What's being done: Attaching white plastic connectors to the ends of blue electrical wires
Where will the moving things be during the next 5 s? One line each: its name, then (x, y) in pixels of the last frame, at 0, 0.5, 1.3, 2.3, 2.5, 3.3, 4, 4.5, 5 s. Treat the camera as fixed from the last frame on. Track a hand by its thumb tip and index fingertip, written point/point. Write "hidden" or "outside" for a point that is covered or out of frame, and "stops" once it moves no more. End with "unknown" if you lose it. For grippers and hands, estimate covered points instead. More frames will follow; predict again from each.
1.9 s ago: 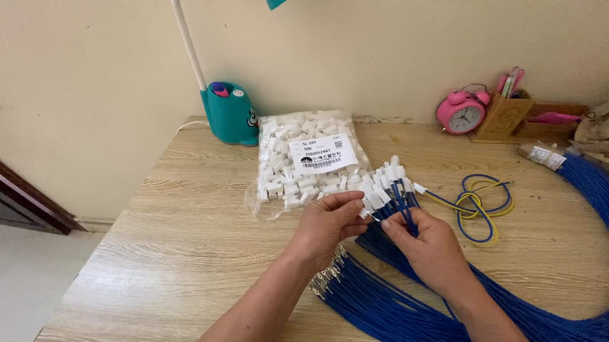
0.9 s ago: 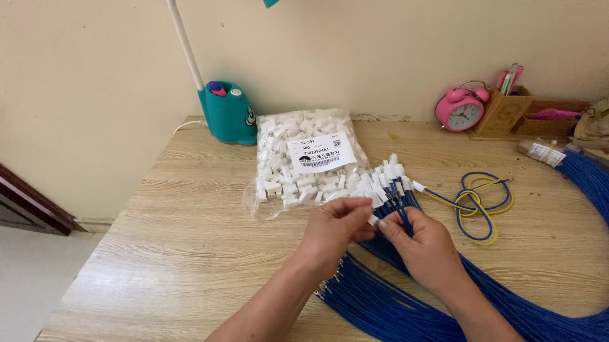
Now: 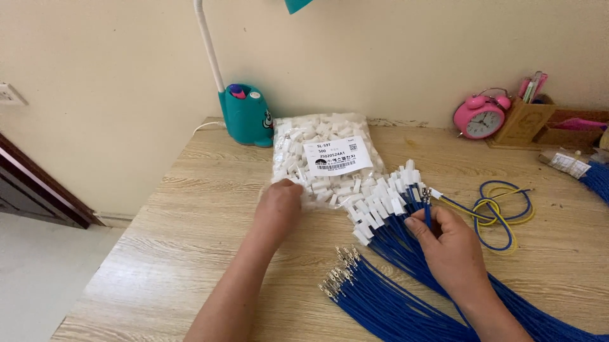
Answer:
small bunch of blue wires: (427, 214) (420, 215) (422, 215) (421, 216) (422, 215) (414, 212) (411, 220) (410, 214) (415, 215)
handful of white connectors: hidden hidden hidden (277, 181) (274, 183) (371, 214) (373, 218) (369, 214) (368, 213)
left hand: (289, 204)/(293, 206) (308, 206)/(314, 195) (305, 207)/(305, 202) (266, 169)/(278, 171) (269, 175)/(276, 164) (378, 207)/(381, 199) (378, 203)/(384, 204) (373, 203)/(373, 196) (373, 203)/(371, 193)
right hand: (411, 223)/(414, 221) (405, 225)/(408, 223) (407, 225)/(407, 225) (406, 226)/(407, 226) (406, 226)/(408, 225) (410, 224)/(407, 230) (400, 230)/(400, 223) (407, 223)/(399, 214) (408, 223)/(410, 219)

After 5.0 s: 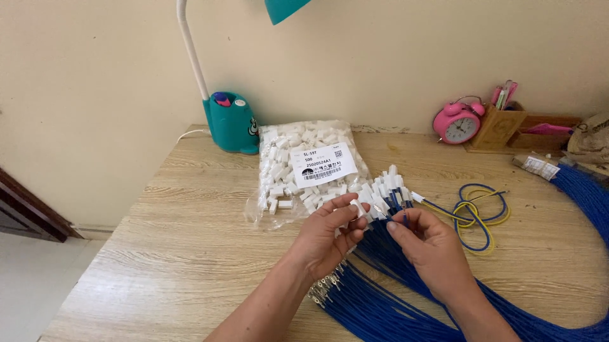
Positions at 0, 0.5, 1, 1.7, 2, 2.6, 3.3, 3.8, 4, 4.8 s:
small bunch of blue wires: (398, 219) (397, 221) (398, 221) (405, 223) (406, 224) (405, 225) (410, 212) (384, 223) (379, 228) (387, 222)
handful of white connectors: (352, 218) (346, 222) (346, 223) (342, 214) (339, 214) (345, 220) hidden hidden hidden (351, 225)
white plastic connector: (359, 208) (358, 208) (360, 210) (365, 214) (366, 215) (373, 222) (401, 215) hidden hidden hidden
left hand: (357, 208)/(354, 197) (355, 201)/(356, 202) (356, 203)/(357, 203) (362, 209)/(357, 205) (363, 209)/(358, 207) (371, 215)/(363, 215) (342, 202)/(347, 200) (371, 211)/(375, 211) (370, 211)/(365, 220) (356, 211)/(365, 203)
right hand: (391, 226)/(393, 222) (390, 228)/(388, 231) (390, 227)/(388, 232) (391, 226)/(392, 234) (392, 227)/(392, 232) (389, 229)/(390, 235) (406, 219)/(396, 214) (383, 235)/(386, 231) (377, 238)/(378, 235) (393, 228)/(390, 225)

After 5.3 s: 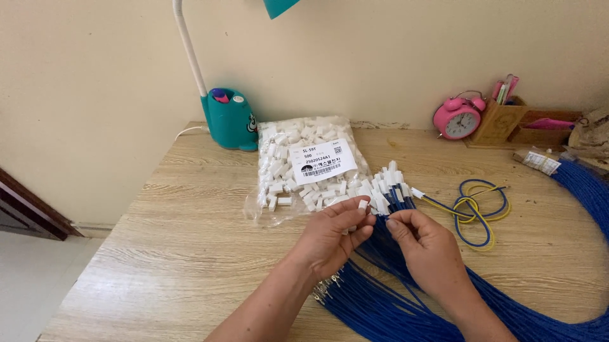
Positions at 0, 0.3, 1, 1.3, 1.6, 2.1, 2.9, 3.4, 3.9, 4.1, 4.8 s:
small bunch of blue wires: (385, 218) (391, 213) (387, 217) (385, 218) (385, 222) (385, 225) (382, 225) (381, 228) (404, 211) hidden hidden
white plastic connector: (364, 205) (365, 208) (366, 214) (365, 215) (363, 219) (364, 221) (370, 223) (373, 227) (388, 203) hidden hidden
left hand: (365, 212)/(367, 202) (359, 208)/(362, 201) (360, 207)/(370, 208) (358, 208)/(368, 211) (357, 211)/(369, 215) (358, 212)/(369, 217) (365, 215)/(376, 218) (370, 219)/(380, 223) (310, 189)/(312, 194) (280, 192)/(280, 196) (281, 189)/(279, 185)
right hand: (391, 224)/(389, 226) (399, 217)/(397, 228) (395, 222)/(391, 223) (391, 223)/(390, 224) (392, 224)/(391, 227) (391, 228)/(390, 232) (390, 227)/(389, 226) (385, 229)/(383, 230) (412, 220)/(411, 208) (396, 223)/(401, 200) (365, 271)/(368, 271)

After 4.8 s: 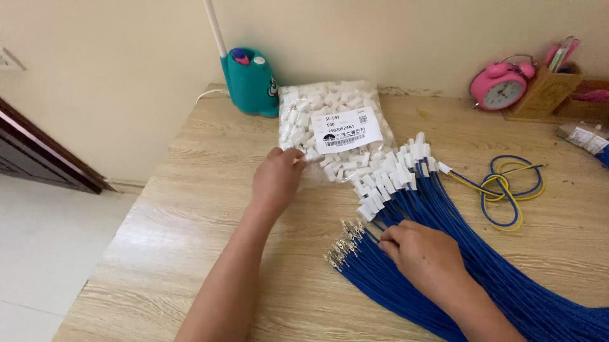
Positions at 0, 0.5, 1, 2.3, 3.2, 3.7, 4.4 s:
pair of blue wires: (379, 237) (372, 235) (373, 242) (363, 281) (424, 212) stops
white plastic connector: hidden (363, 154) (359, 167) (339, 242) (383, 191) (387, 199) (385, 202)
left hand: (302, 161)/(300, 156) (366, 163)/(351, 169) (360, 175)/(363, 159) (339, 248)/(340, 234) (375, 194)/(383, 188) (378, 198)/(392, 192) (376, 198)/(384, 194)
right hand: (383, 246)/(386, 245) (374, 246)/(382, 244) (381, 252)/(383, 251) (363, 295)/(370, 284) (417, 215)/(414, 222) (423, 215)/(418, 224) (423, 212)/(413, 223)

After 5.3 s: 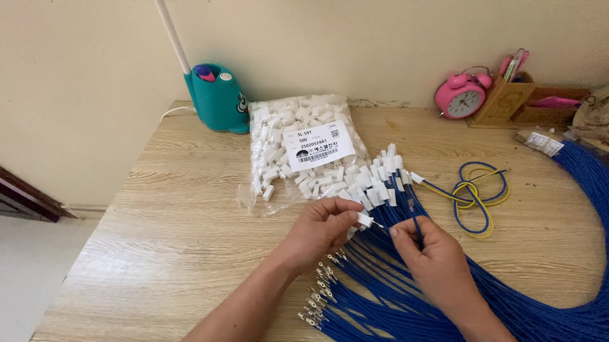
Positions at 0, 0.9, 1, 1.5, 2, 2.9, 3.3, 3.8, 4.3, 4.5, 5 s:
pair of blue wires: (405, 229) (405, 231) (404, 231) (403, 231) (402, 229) (401, 232) (410, 230) (407, 229) (387, 227) stops
white plastic connector: (364, 220) (374, 233) (373, 233) (375, 233) (377, 231) hidden hidden hidden hidden hidden hidden
white plastic connector: hidden hidden hidden hidden hidden (370, 223) (378, 228) (377, 226) (361, 210) stops
left hand: (356, 214)/(362, 212) (368, 230)/(369, 227) (368, 229)/(369, 227) (368, 230)/(370, 228) (371, 229)/(373, 226) (366, 229)/(370, 205) (371, 235)/(379, 208) (369, 220)/(375, 217) (351, 208)/(355, 202) stops
right hand: (395, 232)/(394, 240) (393, 235)/(392, 239) (394, 235)/(393, 240) (392, 235)/(391, 240) (393, 232)/(390, 239) (377, 242)/(380, 214) (382, 237)/(387, 229) (383, 241)/(391, 218) (390, 234)/(389, 233) (393, 234)/(388, 233) (397, 234)/(392, 236)

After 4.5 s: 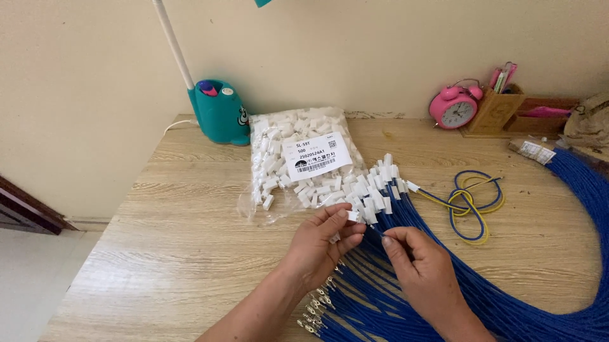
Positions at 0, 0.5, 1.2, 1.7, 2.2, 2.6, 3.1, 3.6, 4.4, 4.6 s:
pair of blue wires: (383, 235) (383, 236) (383, 235) (376, 224) (369, 185) (368, 184) (367, 189) (366, 191) hidden hidden
white plastic connector: (354, 217) (355, 220) (357, 221) (352, 213) (354, 184) (353, 185) (354, 188) (357, 190) hidden hidden
left hand: (345, 213)/(349, 207) (346, 213)/(353, 207) (349, 213)/(353, 208) (345, 208)/(347, 203) (346, 180)/(348, 175) (345, 179)/(346, 173) (347, 184)/(348, 179) (350, 186)/(352, 182) (347, 193)/(340, 201) (355, 201)/(341, 208)
right hand: (389, 242)/(384, 240) (393, 241)/(388, 243) (392, 242)/(388, 245) (382, 229)/(380, 231) (377, 184)/(374, 186) (376, 183)/(369, 184) (375, 188)/(371, 187) (374, 191)/(370, 190) (370, 264)/(380, 203) (378, 248)/(386, 204)

